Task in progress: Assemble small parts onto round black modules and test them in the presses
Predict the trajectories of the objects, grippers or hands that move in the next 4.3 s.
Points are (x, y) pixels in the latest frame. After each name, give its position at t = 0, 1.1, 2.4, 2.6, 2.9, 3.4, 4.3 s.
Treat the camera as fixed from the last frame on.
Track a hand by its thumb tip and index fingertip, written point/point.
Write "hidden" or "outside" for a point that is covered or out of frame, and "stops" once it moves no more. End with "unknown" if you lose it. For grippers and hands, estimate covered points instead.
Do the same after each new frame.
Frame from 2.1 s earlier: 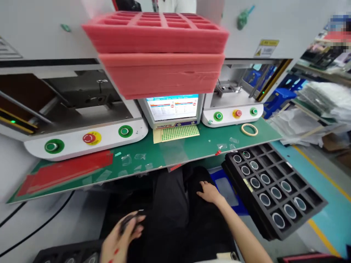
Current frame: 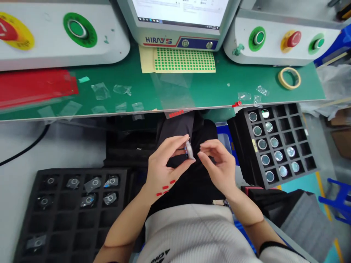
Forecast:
round black module: (189, 150) (180, 143) (189, 184) (189, 183) (188, 180) (176, 158) (189, 168)
small red tape piece: hidden hidden (198, 184) (197, 185) (193, 178) (175, 150) hidden
left hand: (194, 160)/(191, 137) (187, 148)/(182, 130) (198, 197)/(200, 164) (198, 195)/(201, 163) (193, 193)/(192, 156) (176, 149)/(187, 154) (191, 167)/(203, 158)
right hand: (196, 156)/(198, 151) (182, 177)/(179, 181) (194, 183)/(201, 187) (194, 183)/(202, 186) (200, 176)/(210, 177) (199, 156)/(201, 155) (190, 164)/(183, 149)

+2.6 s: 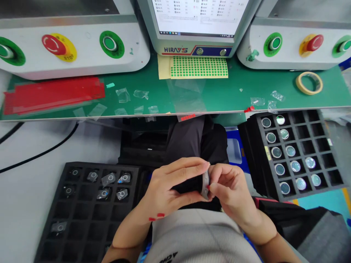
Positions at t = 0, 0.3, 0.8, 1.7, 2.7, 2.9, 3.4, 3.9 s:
round black module: (205, 184) (201, 179) (190, 157) (200, 165) (212, 174) (209, 169) (213, 171) (198, 144)
small red tape piece: (208, 188) (205, 181) (187, 152) hidden hidden (212, 171) (216, 170) (200, 140)
left hand: (208, 199)/(213, 167) (203, 195)/(205, 159) (188, 151)/(198, 157) (203, 170)/(215, 162) (209, 177)/(224, 165) (211, 175)/(222, 163) (213, 176)/(226, 160) (200, 141)/(205, 135)
right hand: (205, 185)/(213, 190) (212, 180)/(221, 181) (210, 160)/(212, 159) (202, 167)/(195, 151) (217, 175)/(209, 164) (217, 171)/(209, 157) (220, 172)/(216, 162) (204, 143)/(201, 135)

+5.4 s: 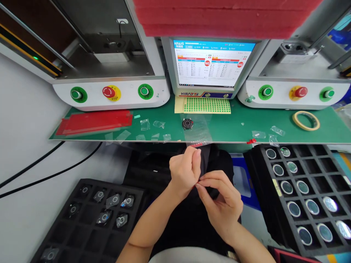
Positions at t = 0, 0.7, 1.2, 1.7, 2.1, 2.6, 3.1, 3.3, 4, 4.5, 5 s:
round black module: (73, 209) (73, 209) (73, 209) (69, 210) (145, 188) (201, 212) (201, 217) (204, 217) (208, 222) (207, 220) (190, 194)
small red tape piece: hidden (219, 178) (216, 182) (213, 186) (190, 193) (206, 174) (210, 211) (212, 232) hidden hidden (190, 187)
left hand: (197, 150)/(199, 161) (193, 147)/(190, 157) (74, 228)/(67, 233) (75, 206)/(68, 210) (150, 188)/(148, 177) (205, 232)/(209, 198) (206, 244)/(205, 199) (207, 241)/(206, 202) (211, 237)/(214, 207) (207, 233)/(212, 206) (186, 189)/(200, 189)
right hand: (200, 184)/(199, 186) (219, 182)/(220, 184) unknown

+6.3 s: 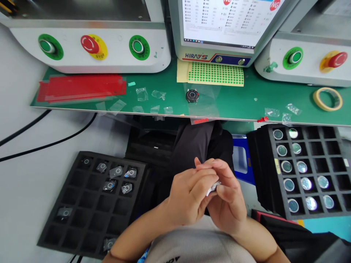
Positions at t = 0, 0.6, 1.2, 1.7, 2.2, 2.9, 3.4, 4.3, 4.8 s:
round black module: (192, 96) (192, 96) (192, 96) (192, 96) (192, 96) (189, 98) (190, 100) (200, 87) (197, 92)
round black module: (213, 188) (210, 193) (209, 192) (207, 183) (227, 151) (230, 152) (229, 152) (246, 151) (238, 98)
left hand: (215, 194)/(223, 183) (207, 172)/(215, 188) (208, 171)/(219, 181) (204, 165)/(213, 180) (203, 126)/(212, 132) (188, 104)/(195, 98) (193, 104)/(194, 99) (204, 88)/(202, 75) unknown
right hand: (218, 185)/(211, 167) (207, 213)/(230, 179) (209, 210)/(224, 183) (203, 203)/(220, 172) (222, 167)/(242, 148) (225, 162)/(241, 149) (225, 162)/(239, 150) (241, 154)/(255, 148) (232, 101)/(233, 91)

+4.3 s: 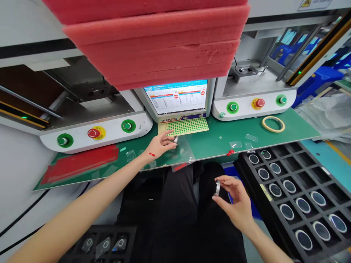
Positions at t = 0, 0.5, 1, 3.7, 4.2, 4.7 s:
round black module: (174, 140) (173, 143) (173, 147) hidden hidden (83, 85)
round black module: (217, 189) (206, 140) (204, 140) hidden hidden hidden
right hand: (214, 193)/(223, 184) (202, 143)/(201, 136) (200, 143)/(201, 136) unknown

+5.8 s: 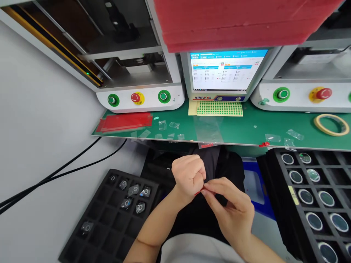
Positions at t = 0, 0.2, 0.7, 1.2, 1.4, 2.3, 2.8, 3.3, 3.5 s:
round black module: (112, 178) (112, 178) (112, 178) (112, 178) (112, 178) (154, 166) (198, 191) (202, 204) (195, 196)
small red tape piece: hidden hidden hidden (208, 187) (197, 185) (205, 187) (213, 166) (203, 171) (217, 171)
left hand: (196, 172)/(200, 183) (196, 172)/(201, 184) (196, 173)/(200, 187) (140, 168)/(140, 174) (111, 177)/(109, 179) (156, 166)/(154, 165) (203, 198)/(201, 193) (208, 225)/(203, 187) (204, 219)/(197, 179)
right hand: (205, 190)/(202, 190) (205, 193)/(203, 195) (207, 199)/(203, 200) (211, 184)/(213, 186) (202, 181)/(203, 182) (210, 188)/(206, 191) (205, 194)/(215, 169) (204, 199)/(204, 172) (212, 189)/(216, 174)

